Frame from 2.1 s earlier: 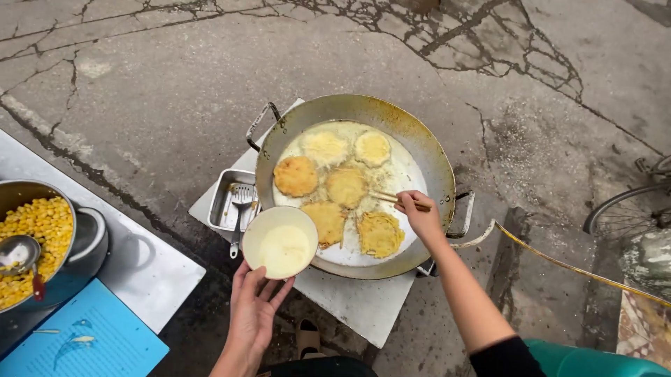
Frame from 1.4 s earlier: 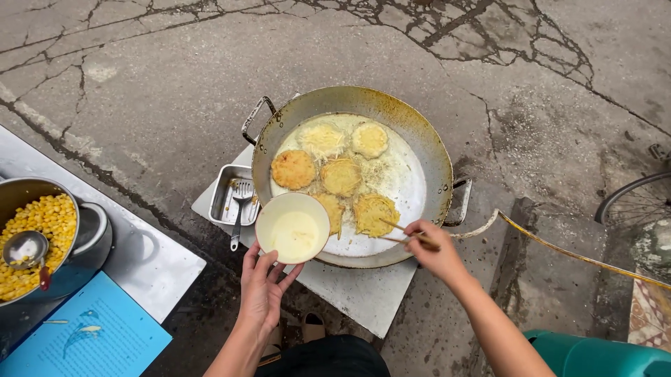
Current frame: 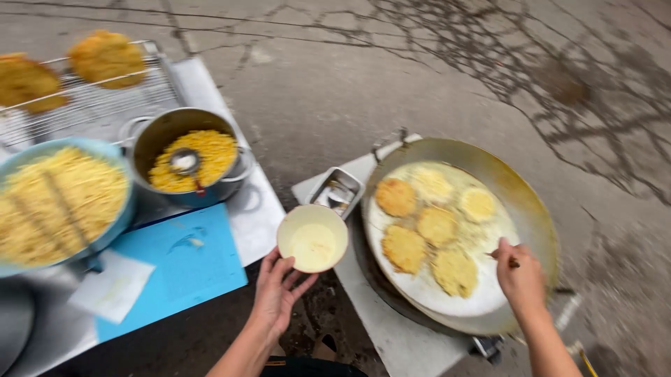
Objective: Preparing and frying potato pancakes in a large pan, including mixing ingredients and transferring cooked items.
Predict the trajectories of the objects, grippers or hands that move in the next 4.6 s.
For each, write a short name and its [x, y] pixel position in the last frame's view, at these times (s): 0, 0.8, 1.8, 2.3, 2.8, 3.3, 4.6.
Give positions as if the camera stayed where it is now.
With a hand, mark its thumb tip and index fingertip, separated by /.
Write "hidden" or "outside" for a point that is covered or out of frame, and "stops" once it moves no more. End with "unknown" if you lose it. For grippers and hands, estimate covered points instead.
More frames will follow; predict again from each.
small patterned bowl: [312, 238] [36, 315] [25, 272] [19, 212] [10, 265] [0, 231] outside
pair of wooden chopsticks: [505, 259] [170, 187] [171, 184] [104, 189] [183, 185] [109, 178] outside
metal tongs: [58, 222] outside [17, 212] outside [42, 209] [3, 196] outside
shredded potato portion forming a pancake: hidden hidden hidden [19, 223] [11, 274] outside outside
left hand: [294, 259]/[285, 246] [12, 352]/[15, 352] [15, 298]/[9, 305] [2, 243]/outside outside outside outside
right hand: [498, 242]/[487, 257] [97, 229]/[81, 199] [113, 217]/[91, 197] [94, 224]/[69, 181] [123, 219]/[102, 194] [103, 212]/[84, 171] outside

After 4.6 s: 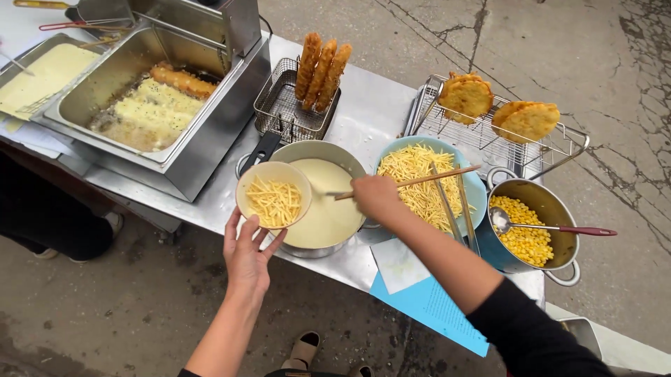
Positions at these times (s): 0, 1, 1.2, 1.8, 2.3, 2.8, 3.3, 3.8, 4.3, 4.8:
small patterned bowl: [274, 195] [261, 184] [275, 180] [307, 182] [257, 187] [491, 234] outside outside outside outside
pair of wooden chopsticks: [409, 182] [431, 191] [466, 164] [489, 219] [442, 184] outside outside outside outside outside
metal batter ladle: [341, 195] [376, 198] [389, 176] [361, 174] [367, 183] [378, 231] hidden hidden hidden hidden
shredded potato portion forming a pancake: [273, 201] [260, 187] [271, 185] [307, 185] [256, 193] [480, 236] outside outside outside outside
left hand: [256, 218]/[241, 206] [264, 200]/[217, 189] [272, 194]/[226, 187] [288, 192]/[261, 193] [246, 207]/[221, 205] [462, 239]/[447, 216] outside outside outside outside
right hand: [360, 198]/[361, 196] [412, 206]/[407, 202] [444, 193]/[436, 184] [425, 211]/[415, 193] [406, 210]/[402, 203] outside outside outside outside outside

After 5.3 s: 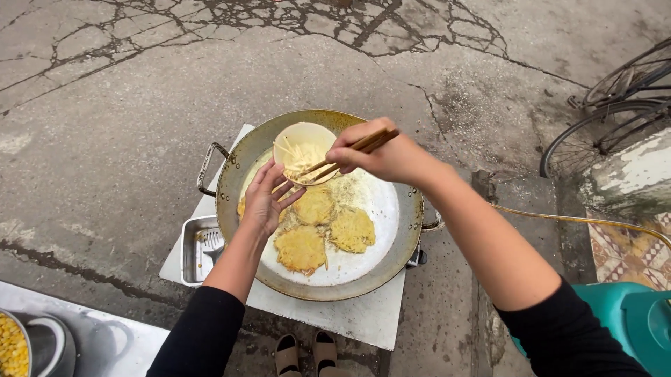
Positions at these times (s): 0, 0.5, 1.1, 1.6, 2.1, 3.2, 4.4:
small patterned bowl: [306, 154] [326, 159] [359, 168] [359, 164] [354, 160] [349, 158] [349, 161]
pair of wooden chopsticks: [346, 155] [373, 150] [394, 178] [404, 183] [392, 181] [400, 192] [401, 202]
shredded potato portion forming a pancake: [304, 161] [325, 166] [355, 177] [375, 184] [370, 183] stops
left hand: [281, 166]/[278, 159] [303, 169]/[298, 161] [366, 186]/[341, 159] [362, 185]/[350, 153] [358, 179]/[343, 149] [354, 175]/[336, 149] [355, 176]/[334, 153]
right hand: [332, 152]/[335, 157] [353, 151]/[355, 159] [384, 170]/[382, 174] [401, 171]/[395, 178] [388, 170]/[381, 176] [395, 180]/[389, 187] [403, 188]/[394, 197]

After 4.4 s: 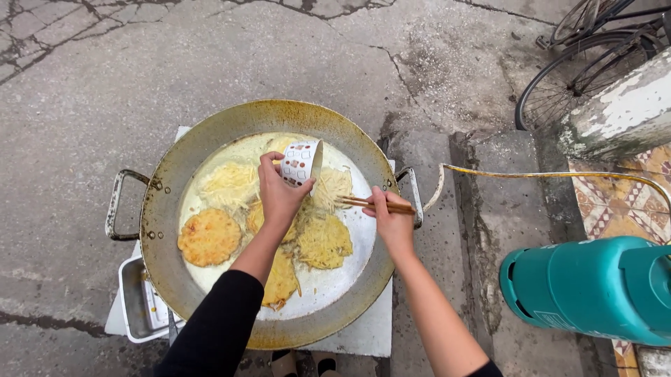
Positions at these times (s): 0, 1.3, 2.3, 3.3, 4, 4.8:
small patterned bowl: [301, 163] [317, 165] [307, 158] [308, 167] [335, 170] [220, 284]
pair of wooden chopsticks: [374, 204] [379, 192] [373, 196] [346, 201] [373, 198] [324, 283]
left hand: [312, 181]/[279, 156] [322, 187]/[295, 160] [311, 183]/[285, 161] [304, 185]/[274, 165] [331, 196]/[317, 170] [205, 318]/[195, 309]
right hand: [374, 187]/[365, 198] [370, 181]/[366, 186] [363, 188]/[361, 191] [343, 193]/[340, 193] [362, 189]/[356, 192] [336, 246]/[322, 261]

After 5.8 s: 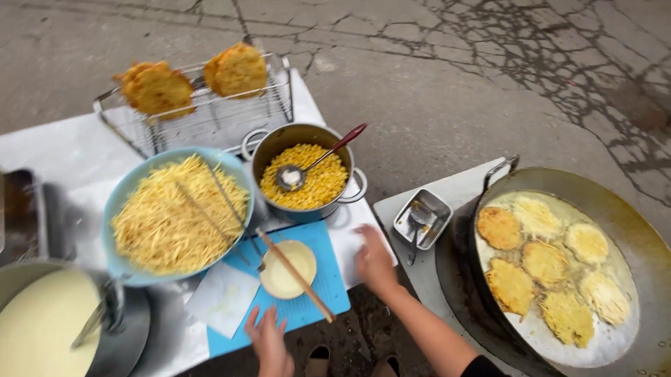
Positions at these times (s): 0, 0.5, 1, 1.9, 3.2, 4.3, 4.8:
slotted spatula: [418, 227] [428, 233] [601, 284] [579, 258] [609, 265] [581, 243] [561, 243]
pale ragged potato pancake: [537, 216] [537, 216] [537, 216] [537, 216] [537, 216] [564, 212] [570, 206]
left hand: [274, 306]/[258, 305] [314, 307]/[310, 296] [451, 284]/[445, 269] [477, 287]/[471, 274] [460, 247]/[453, 231] [474, 263]/[470, 250] [474, 263]/[473, 253]
right hand: [366, 250]/[357, 233] [422, 260]/[425, 251] [593, 324]/[588, 318] [565, 272]/[566, 269] [647, 298]/[632, 295] [617, 265]/[600, 263] [587, 263]/[574, 260]

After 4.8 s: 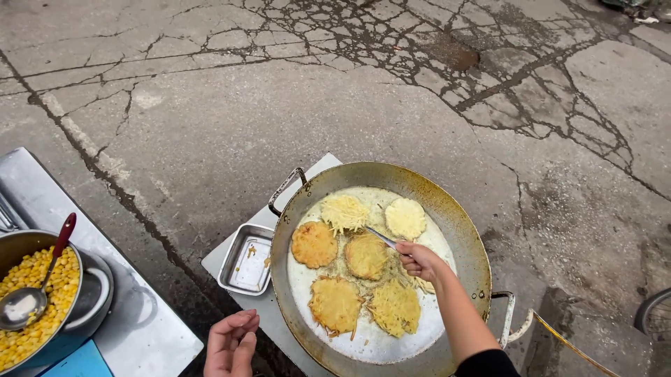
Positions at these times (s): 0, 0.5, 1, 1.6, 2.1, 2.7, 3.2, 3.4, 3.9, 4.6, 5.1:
slotted spatula: [375, 234] [381, 205] [374, 219] [393, 284] [383, 295] [368, 336] [374, 273] [374, 279] [369, 343] [453, 320] [428, 279]
pale ragged potato pancake: [344, 212] [360, 211] [344, 230] stops
round golden pancake: [366, 256] [366, 256] [366, 256] [350, 273] [355, 280] stops
large golden potato pancake: [335, 305] [335, 305] [335, 305] [335, 305] [335, 305] [335, 305] [335, 305] [316, 307] [304, 345] [320, 337] [320, 337]
left hand: [247, 333]/[246, 319] [244, 335]/[240, 316] outside/[158, 354] [229, 364]/[222, 338] [234, 361]/[229, 335] [215, 365]/[210, 338] [224, 360]/[221, 333] [214, 361]/[211, 336] [230, 360]/[228, 334] [250, 354]/[249, 330] [261, 357]/[260, 330]
right hand: [399, 245]/[393, 243] [395, 247]/[389, 237] [401, 246]/[391, 246] [434, 331]/[425, 315] [426, 333]/[420, 318] [435, 359]/[420, 347] [422, 295]/[411, 288] [443, 311]/[427, 302] [438, 373]/[423, 355] [487, 366]/[481, 358] [478, 290]/[470, 288]

